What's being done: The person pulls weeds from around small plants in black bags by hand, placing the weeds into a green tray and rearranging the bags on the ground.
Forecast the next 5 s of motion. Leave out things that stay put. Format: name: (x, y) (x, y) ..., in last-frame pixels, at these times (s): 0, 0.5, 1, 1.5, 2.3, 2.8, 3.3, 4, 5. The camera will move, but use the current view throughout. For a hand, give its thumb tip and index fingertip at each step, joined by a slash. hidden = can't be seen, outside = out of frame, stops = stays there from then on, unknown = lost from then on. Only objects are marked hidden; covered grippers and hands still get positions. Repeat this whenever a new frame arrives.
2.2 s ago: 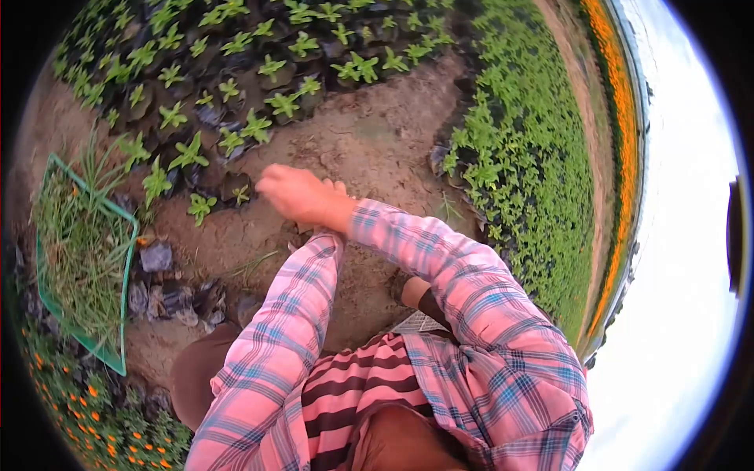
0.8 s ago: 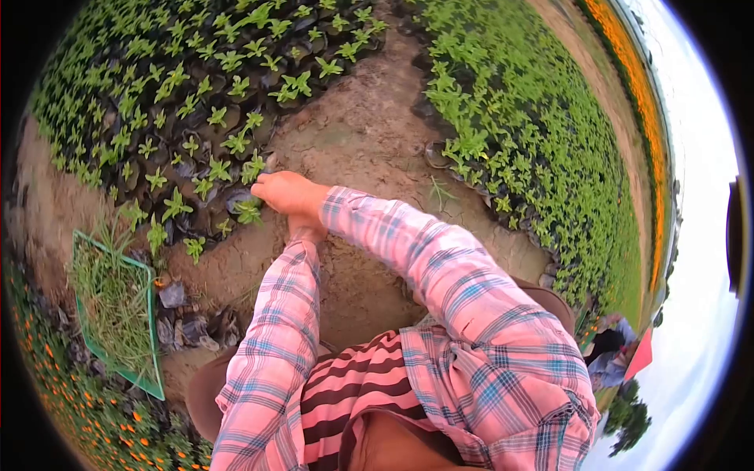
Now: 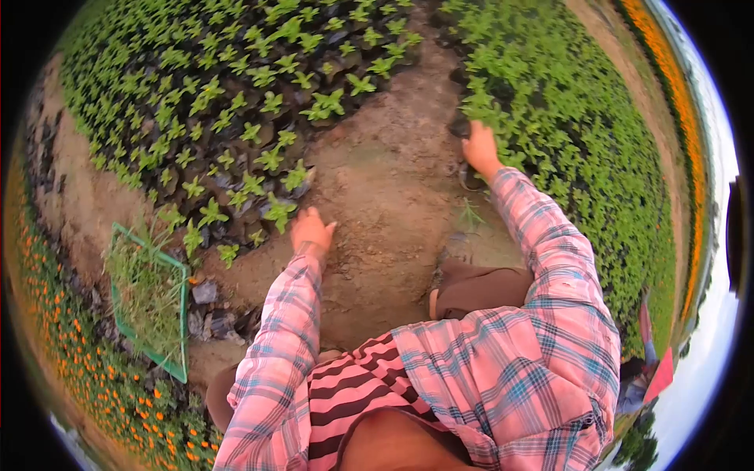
seedling in black bag: (465, 124) (414, 106) (343, 140) stops
seedling in black bag: hidden hidden hidden (476, 93) (471, 101) (475, 106) (410, 118) (334, 203) (373, 179)
left hand: (333, 225)/(313, 213) (335, 230)/(311, 210) (335, 231)/(312, 210) (334, 231)/(311, 210) (334, 232)/(311, 210) (335, 232)/(311, 212) (352, 200)/(345, 206) (312, 194)/(329, 198) (349, 177)/(369, 185)
right hand: (464, 140)/(470, 125) (415, 126)/(418, 125) (436, 132)/(436, 120) (463, 107)/(470, 105) (481, 94)/(482, 93) (489, 91)/(489, 94) (425, 124)/(424, 122) (323, 117)/(323, 115) (383, 183)/(385, 180)

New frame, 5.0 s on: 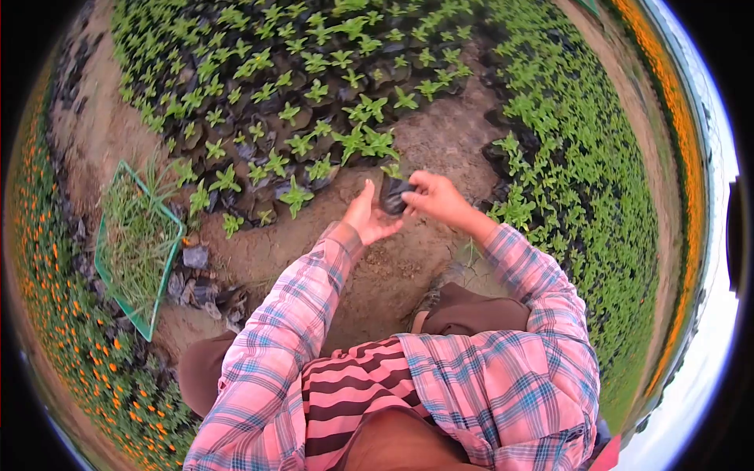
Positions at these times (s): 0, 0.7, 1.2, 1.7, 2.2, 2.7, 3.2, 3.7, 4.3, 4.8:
seedling in black bag: (396, 191) (407, 128) stops
seedlings in black bags: hidden (509, 148) (499, 128) (451, 113) stops
small seedling in black bag: hidden hidden hidden (510, 115) (493, 105) (479, 107) stops
leafy seedling in black bag: hidden hidden hidden hidden (513, 100) (498, 98) (496, 104) stops
small seedling in black bag: hidden hidden hidden hidden hidden hidden (499, 75) (476, 58) stops
small seedling in black bag: hidden hidden hidden hidden hidden hidden (499, 52) (499, 52) (496, 21) (476, 26)
left hand: (372, 183)/(388, 196) (344, 231)/(318, 208) (344, 233)/(317, 209) (344, 233)/(318, 210) (341, 235)/(315, 211) (345, 231)/(323, 212) (429, 193)/(419, 168) (415, 180)/(414, 177) (415, 180)/(415, 177) (416, 197)/(414, 176)
right hand: (406, 197)/(408, 195) (489, 159)/(495, 151) (492, 143)/(496, 140) (510, 120)/(516, 118) (501, 109)/(505, 111) (512, 94)/(512, 99) (502, 82)/(506, 80) (484, 67)/(481, 63) (489, 30)/(492, 32) (488, 32)/(493, 25)

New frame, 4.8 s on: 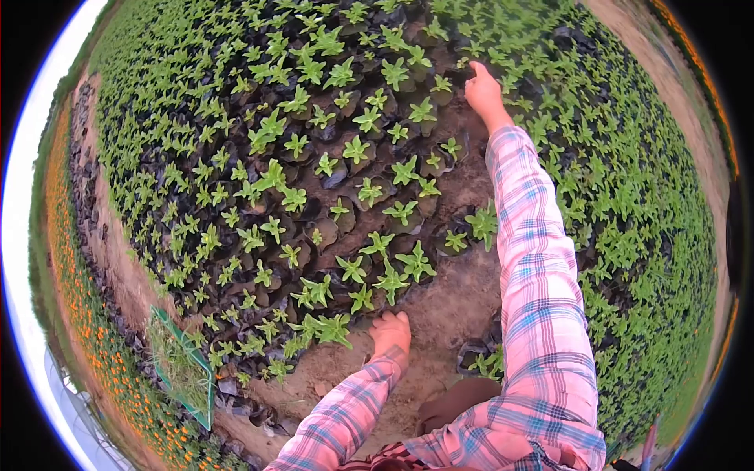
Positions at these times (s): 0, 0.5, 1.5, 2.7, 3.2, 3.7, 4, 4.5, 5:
seedling in black bag: hidden hidden hidden hidden (515, 107) (473, 175) (477, 169) stops
leafy seedling in black bag: hidden hidden hidden hidden hidden (525, 153) (523, 147) (503, 102) (505, 99)
right hand: (466, 81)/(470, 67) (458, 76)/(458, 74) (501, 76)/(498, 73) (498, 107)/(495, 102) (514, 108)/(517, 107) (485, 197)/(480, 190) (512, 168)/(512, 159) (517, 129)/(514, 123) (555, 139)/(558, 132)

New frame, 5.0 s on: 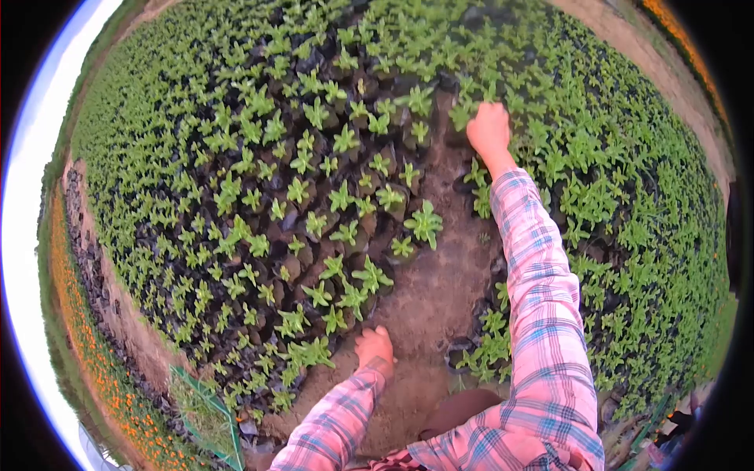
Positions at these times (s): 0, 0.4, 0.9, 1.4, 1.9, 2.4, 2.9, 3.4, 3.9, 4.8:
leafy seedling in black bag: (464, 114) (459, 121) (447, 119) (438, 188) (438, 188) (438, 188) (438, 188) (438, 188) hidden hidden
seedling in black bag: hidden hidden hidden hidden hidden (471, 100) (464, 89) (424, 267) (306, 414) (286, 421)
left hand: (390, 353)/(378, 335) (390, 354)/(377, 336) (390, 356)/(377, 336) (392, 358)/(376, 335) (390, 358)/(377, 337) (390, 357)/(377, 337) (387, 350)/(379, 336) (390, 346)/(377, 332) (319, 428)/(312, 419) (317, 423)/(300, 416)
right hand: (479, 119)/(480, 111) (476, 122)/(475, 120) (468, 118)/(470, 116) (474, 140)/(474, 138) (484, 118)/(485, 114) (477, 108)/(474, 102) (481, 102)/(482, 102) (442, 287)/(446, 293) (340, 412)/(337, 410) (302, 435)/(297, 431)

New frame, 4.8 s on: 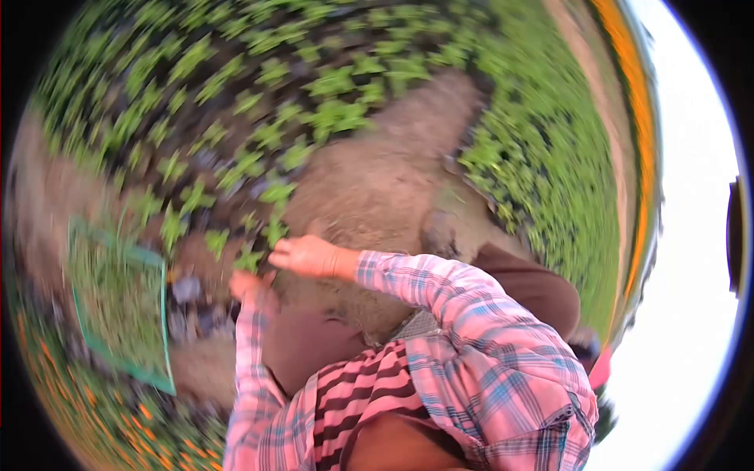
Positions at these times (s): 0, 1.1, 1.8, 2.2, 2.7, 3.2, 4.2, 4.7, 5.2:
seedling in black bag: hidden (378, 168) (327, 198) stops
bunch of seedlings in black bags: hidden hidden (482, 153) (483, 151) (480, 150) (390, 137) (369, 150) stops
gray plastic crate: hidden (434, 325) (434, 325) (434, 325) (434, 325) (434, 325) (434, 325) (434, 325) (543, 322)
left hand: (273, 273)/(247, 269) (270, 271)/(234, 278) (270, 274)/(236, 274) (267, 276)/(228, 270) (269, 276)/(231, 270) (268, 280)/(233, 275) (261, 274)/(232, 274) (254, 275)/(224, 276) (259, 277)/(228, 281)
right hand: (292, 259)/(284, 254) (381, 190)/(382, 186) (442, 178)/(447, 184) (463, 155)/(462, 152) (466, 140)/(468, 142) (399, 161)/(399, 153) (463, 179)/(463, 174) (440, 289)/(438, 290) (505, 305)/(506, 308)

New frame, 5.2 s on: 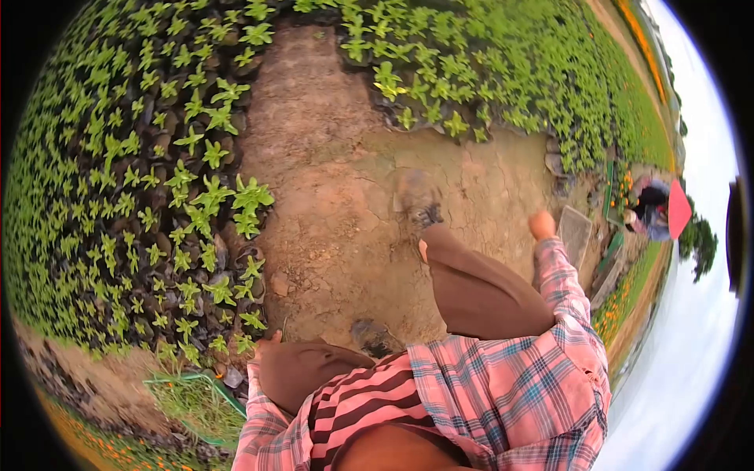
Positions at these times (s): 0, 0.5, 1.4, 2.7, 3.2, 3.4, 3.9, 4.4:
yellowish seedling in black bag: (389, 84) (385, 84) (252, 159) stops
bunch of seedlings in black bags: hidden hidden hidden outside outside (298, 9) (292, 41) (292, 41)
bunch of seedlings in black bags: hidden hidden hidden hidden hidden outside outside (294, 5)
left hand: (278, 332)/(263, 346) (280, 330)/(267, 342) (300, 364)/(296, 366) (344, 140)/(312, 127) stops
right hand: (531, 217)/(534, 219) (381, 118)/(388, 104) (280, 149)/(274, 150) (294, 35)/(286, 28) (306, 0)/outside (316, 20)/(308, 19) outside (316, 5)/(303, 7)

